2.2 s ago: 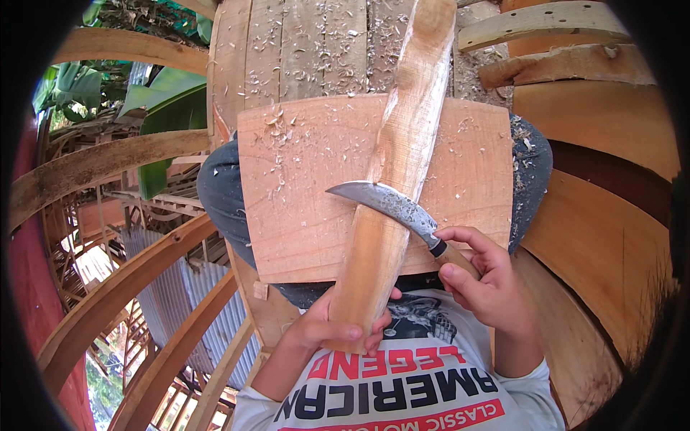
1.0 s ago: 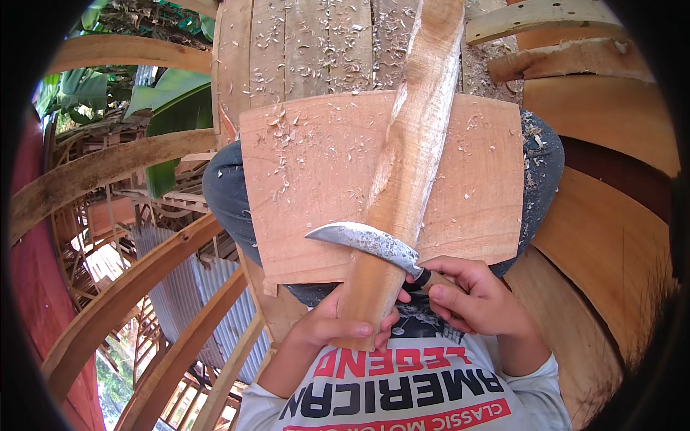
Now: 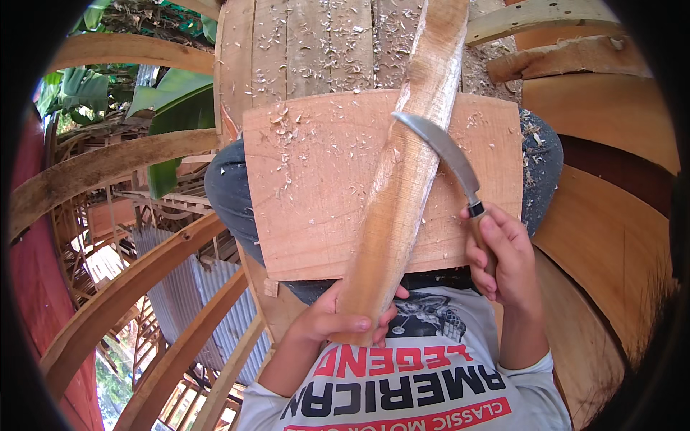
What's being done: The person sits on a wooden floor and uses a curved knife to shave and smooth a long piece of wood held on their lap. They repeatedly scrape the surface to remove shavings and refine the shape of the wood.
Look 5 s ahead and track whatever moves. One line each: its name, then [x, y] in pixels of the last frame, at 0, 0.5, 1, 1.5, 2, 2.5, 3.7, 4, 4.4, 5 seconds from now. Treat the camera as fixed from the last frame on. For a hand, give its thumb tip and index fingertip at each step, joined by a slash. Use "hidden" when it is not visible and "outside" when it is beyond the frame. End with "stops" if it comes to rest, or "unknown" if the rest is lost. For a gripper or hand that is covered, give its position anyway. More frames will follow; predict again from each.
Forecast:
curved knife: [459, 167] [419, 201] [492, 148] [404, 222] [411, 238] [505, 165] [415, 259] [427, 244] [475, 209] [429, 233]
long piece of wood: [405, 172] [409, 165] [409, 163] [415, 160] [427, 167] [435, 187] [419, 177] [416, 173] [419, 172] [409, 167]
left hand: [370, 325]/[402, 289] [373, 318]/[400, 287] [373, 328]/[378, 294] [367, 331]/[354, 292] [354, 325]/[343, 285] [352, 331]/[339, 303] [350, 321]/[316, 297] [350, 321]/[317, 293] [356, 324]/[321, 298] [360, 318]/[324, 294]
right hand: [481, 218]/[460, 209] [455, 248]/[438, 242] [489, 228]/[497, 199] [429, 256]/[443, 240] [425, 252]/[467, 250] [512, 192]/[538, 210] [423, 274]/[467, 264] [434, 256]/[482, 248] [476, 223]/[520, 231] [436, 247]/[481, 235]

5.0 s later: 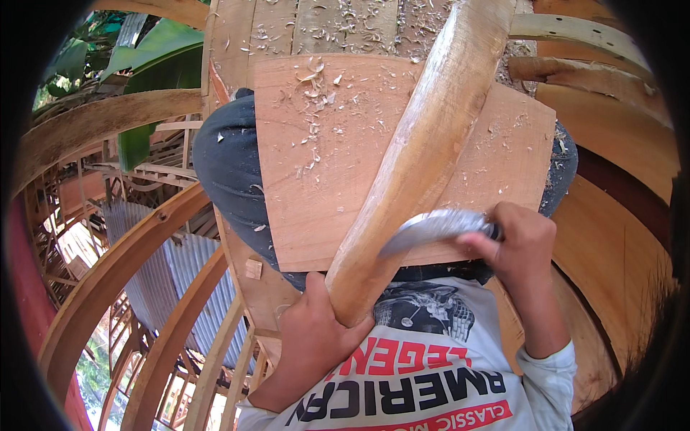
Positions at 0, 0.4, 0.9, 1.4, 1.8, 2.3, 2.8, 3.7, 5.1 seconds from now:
curved knife: [446, 224] [468, 224] [437, 241] [437, 251] [434, 239] [582, 118] [434, 254] [442, 252] [537, 165]
long piece of wood: [426, 151] [420, 158] [412, 158] [412, 155] [398, 156] [438, 169] [419, 161] [429, 158] [441, 165]
left hand: [368, 312]/[328, 289] [374, 310]/[330, 286] [371, 313]/[333, 284] [373, 311]/[336, 276] [380, 310]/[336, 276] [379, 329]/[343, 302] [393, 317]/[355, 271] [396, 314]/[355, 273] [381, 315]/[343, 276]
right hand: [455, 240]/[498, 230] [474, 239]/[516, 238] [445, 252]/[498, 240] [450, 261]/[499, 251] [441, 252]/[496, 242] [582, 143]/[582, 173] [439, 268]/[493, 256] [448, 268]/[501, 261] [531, 185]/[556, 202]

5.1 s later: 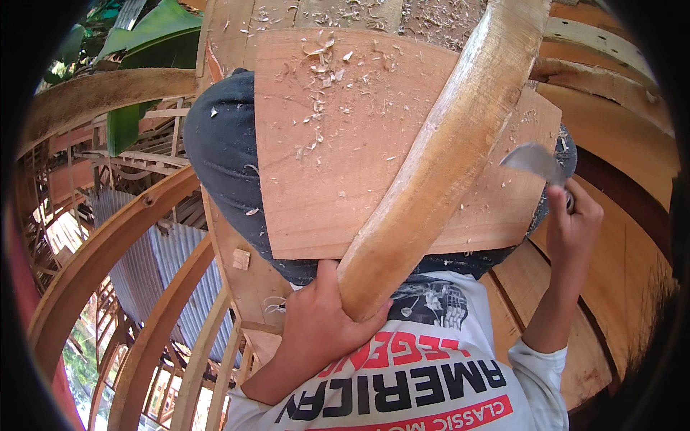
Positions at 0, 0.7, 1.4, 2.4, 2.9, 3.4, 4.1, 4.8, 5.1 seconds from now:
curved knife: [542, 165] [577, 120] [582, 141] [563, 186] [604, 189] [574, 186] [620, 158] [516, 207] [514, 201]
long piece of wood: [447, 156] [453, 150] [546, 132] [563, 141] [593, 159] [582, 109] [583, 158] [557, 125] [545, 128]
left hand: [377, 307]/[339, 264] [372, 307]/[339, 277] [418, 300]/[371, 250] unknown
right hand: [537, 183]/[557, 203] [574, 139]/[582, 176] [504, 161]/[505, 147] [516, 217]/[512, 189] [546, 206]/[547, 173] [585, 218]/[540, 204] [617, 180]/[593, 190] [517, 229]/[545, 212] [513, 216]/[553, 204]

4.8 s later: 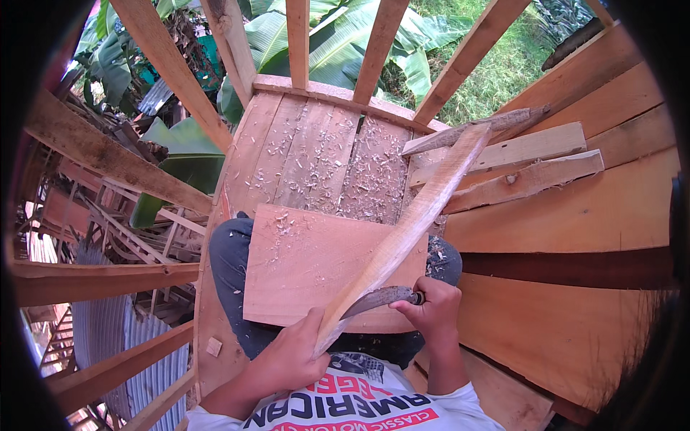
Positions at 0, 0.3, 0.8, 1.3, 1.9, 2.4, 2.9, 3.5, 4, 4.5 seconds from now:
curved knife: [388, 295] [387, 292] [373, 294] [358, 285] [389, 262] [349, 313] [401, 251] [396, 259] [361, 295] [361, 295]
long piece of wood: [401, 239] [394, 244] [350, 261] [343, 277] [356, 283] [353, 284] [350, 285] [356, 287] [339, 281] [357, 293]
left hand: [324, 354]/[323, 321] [316, 359]/[318, 322] [282, 377]/[288, 350] [285, 386]/[294, 366] [283, 388]/[294, 366] [283, 391]/[291, 368] [283, 392]/[291, 369] [285, 389]/[287, 365] [272, 389]/[278, 366] [273, 391]/[284, 371]
right hand: [384, 305]/[421, 298] [383, 299]/[424, 290] [371, 301]/[394, 303] [368, 293]/[397, 295] [387, 281]/[415, 288] [353, 319]/[389, 314] [401, 265]/[424, 276] [393, 270]/[420, 280] [361, 306]/[392, 308] [367, 299]/[402, 298]

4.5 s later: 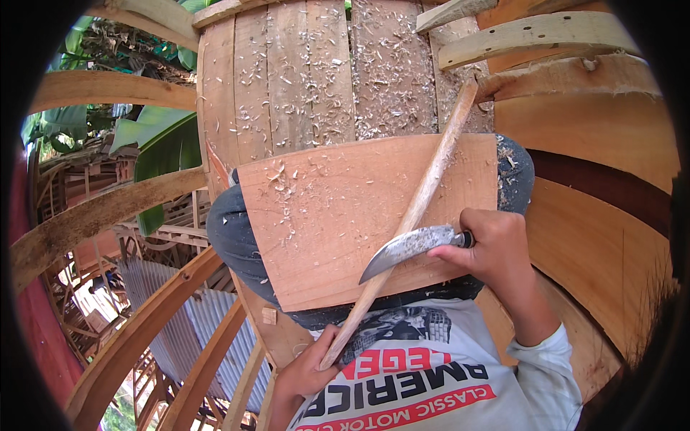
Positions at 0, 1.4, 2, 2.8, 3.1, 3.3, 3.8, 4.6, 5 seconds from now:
curved knife: [420, 240] [391, 276] [456, 167] [404, 249] [407, 239] [482, 128] [431, 208] [517, 121] [411, 225]
long piece of wood: [410, 221] [379, 213] [379, 208] [373, 199] [373, 196] [378, 203] [383, 204] [373, 197] [390, 183]
left hand: [341, 367]/[346, 339] [344, 347]/[305, 327] [347, 345]/[318, 328] [355, 338]/[323, 318] [357, 337]/[324, 314] [354, 341]/[323, 320] [353, 341]/[323, 320] [348, 340]/[320, 315] [357, 333]/[319, 306]
right hand: [430, 247]/[473, 233] [406, 289]/[442, 275] [461, 194]/[490, 199] [410, 260]/[459, 245] [411, 252]/[463, 235] [479, 170]/[507, 185] [434, 224]/[473, 221] [513, 143]/[526, 171] [418, 246]/[431, 231]

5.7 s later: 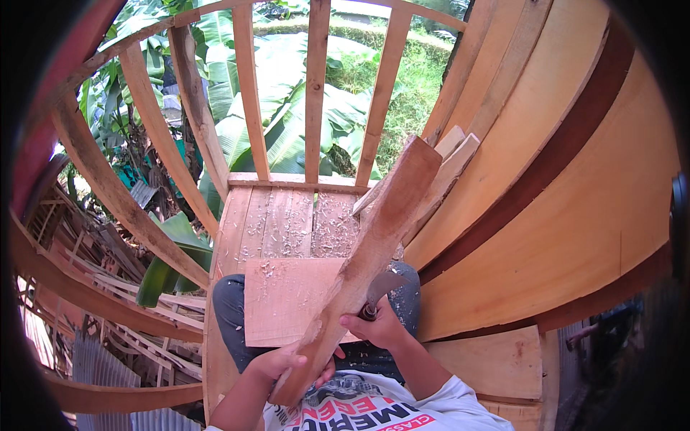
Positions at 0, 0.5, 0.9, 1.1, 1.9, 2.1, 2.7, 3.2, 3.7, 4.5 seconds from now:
curved knife: [377, 289] [383, 278] [429, 232] [366, 260] [326, 317] [326, 308] [328, 318] [347, 283] [377, 234] [416, 210]
long piece of wood: [363, 267] [363, 275] [365, 298] [336, 284] [312, 326] [314, 328] [325, 332] [328, 337] [323, 290] [365, 259]
left hand: [307, 364]/[339, 354] [318, 381]/[324, 358] [309, 409]/[312, 386] [298, 388]/[297, 366] [281, 410]/[272, 397] [283, 414]/[275, 400] [287, 411]/[280, 404] [285, 410]/[279, 399] [281, 389]/[269, 365] [256, 273]/[252, 250]
right hand: [340, 316]/[341, 313] [385, 286]/[394, 295] [419, 246]/[427, 266] [376, 254]/[392, 271] [332, 317]/[354, 314] [332, 308]/[355, 302] [332, 317]/[356, 310] [347, 285]/[363, 274] [346, 253]/[334, 247] [402, 226]/[393, 210]

